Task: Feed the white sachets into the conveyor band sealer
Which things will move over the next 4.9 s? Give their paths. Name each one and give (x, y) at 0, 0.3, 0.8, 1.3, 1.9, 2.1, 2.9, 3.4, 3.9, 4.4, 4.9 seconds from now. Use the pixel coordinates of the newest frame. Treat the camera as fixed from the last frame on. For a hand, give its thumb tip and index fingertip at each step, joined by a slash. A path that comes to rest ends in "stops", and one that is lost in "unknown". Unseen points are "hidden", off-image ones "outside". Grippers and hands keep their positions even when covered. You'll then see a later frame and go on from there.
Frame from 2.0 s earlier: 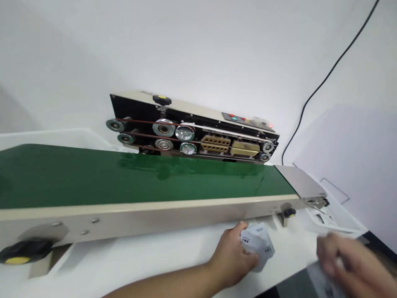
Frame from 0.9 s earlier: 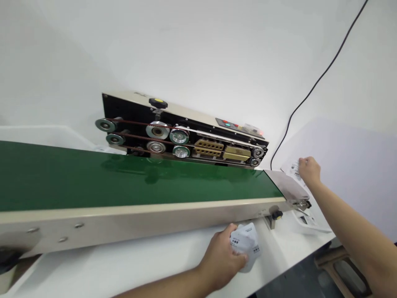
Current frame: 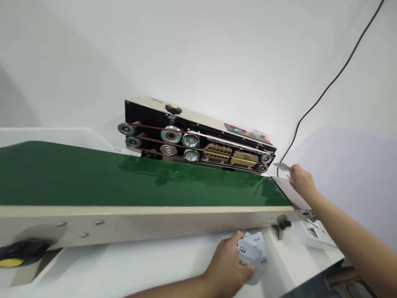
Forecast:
white sachet: (283, 167) (274, 171) (267, 169) (259, 169) (242, 167) (235, 169) stops
white sachet: hidden hidden hidden hidden hidden hidden hidden (259, 241) (260, 244) (259, 244) (301, 248)
left hand: (248, 271)/(250, 252) (247, 270)/(250, 252) (247, 271)/(249, 252) (249, 271)/(250, 252) (252, 275)/(250, 254) (251, 274)/(249, 256) (253, 271)/(252, 246) (252, 265)/(249, 243) (252, 265)/(250, 243) (252, 265)/(249, 241) (250, 266)/(251, 247)
right hand: (291, 171)/(290, 173) (284, 175)/(282, 177) (281, 180)/(276, 179) (272, 177)/(272, 180) (257, 176)/(261, 177) (259, 176)/(261, 175) (267, 255)/(263, 252) (264, 248)/(265, 249) (262, 260)/(259, 254) (266, 254)/(263, 258) (303, 258)/(300, 260)

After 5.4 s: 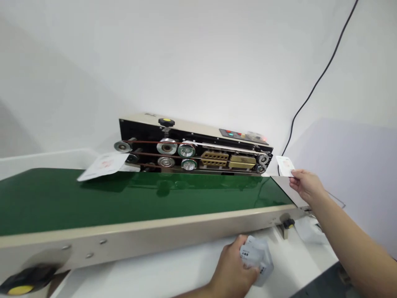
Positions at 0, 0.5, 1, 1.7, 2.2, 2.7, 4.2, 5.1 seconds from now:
white sachet: (285, 166) (270, 170) (262, 169) (248, 170) (234, 169) (133, 175) stops
right hand: (291, 172)/(295, 172) (281, 173)/(283, 169) (272, 173)/(274, 170) (263, 171)/(263, 169) (247, 172)/(249, 166) (248, 183)/(253, 171) (266, 252)/(266, 263) (270, 251)/(271, 250)

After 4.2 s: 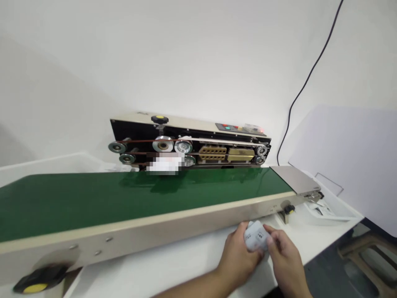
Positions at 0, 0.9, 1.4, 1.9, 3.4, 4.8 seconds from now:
white sachet: hidden (270, 233) (313, 280) (301, 236) (257, 161) (220, 160)
right hand: (268, 235)/(268, 245) (272, 235)/(272, 233) (306, 264)/(301, 237) (307, 244)/(284, 221) (267, 161)/(269, 158) (284, 234)/(289, 244)

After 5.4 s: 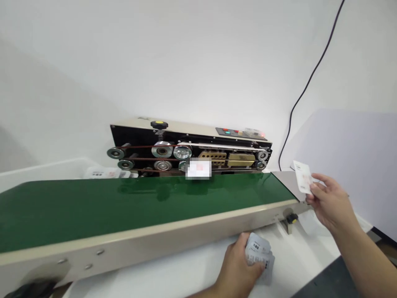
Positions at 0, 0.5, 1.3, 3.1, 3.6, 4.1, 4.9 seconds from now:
white sachet: (303, 177) (273, 167) (261, 166) (90, 183) stops
white sachet: hidden hidden hidden hidden (270, 262) (275, 270) (278, 263)
left hand: (258, 266)/(255, 244) (257, 267)/(255, 246) (259, 268)/(255, 245) (261, 273)/(256, 248) (265, 276)/(256, 249) (262, 271)/(257, 248) (263, 261)/(258, 244)
right hand: (307, 183)/(312, 177) (281, 171)/(283, 167) (267, 167)/(267, 167) unknown

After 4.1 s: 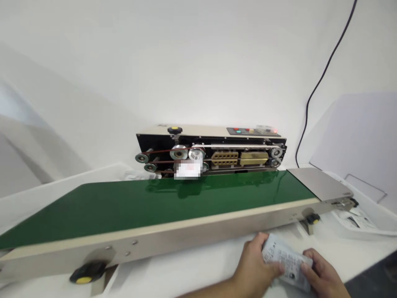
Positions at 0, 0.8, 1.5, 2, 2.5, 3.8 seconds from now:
stack of white sachets: (278, 257) (277, 251) (277, 251) (275, 249) (278, 253) (279, 251)
white sachet: (294, 267) (296, 260) (295, 255) (301, 258) (349, 187) (274, 162)
left hand: (280, 267)/(273, 243) (280, 257)/(274, 240) (280, 258)/(274, 240) (278, 262)/(276, 242) (275, 263)/(275, 245) (279, 265)/(275, 245)
right hand: (299, 255)/(302, 264) (294, 258)/(294, 257) (299, 254)/(298, 254) (293, 257)/(292, 254) (345, 187)/(366, 178) (287, 160)/(288, 161)

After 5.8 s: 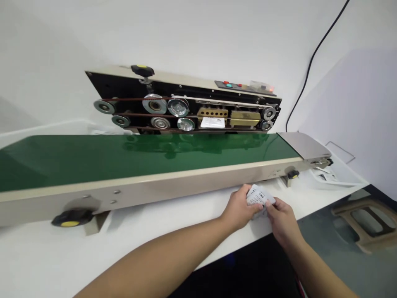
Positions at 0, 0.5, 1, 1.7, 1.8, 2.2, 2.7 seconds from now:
white sachet: (264, 198) (267, 196) (270, 203) (326, 135) (310, 126) (284, 127) (274, 126)
left hand: (261, 205)/(256, 191) (259, 205)/(258, 193) (255, 208)/(258, 197) (252, 204)/(255, 195) stops
right hand: (264, 199)/(263, 197) (272, 195)/(270, 195) (270, 199)/(264, 194) (323, 140)/(322, 137) (312, 131)/(310, 128) (291, 129)/(292, 126) (280, 127)/(281, 126)

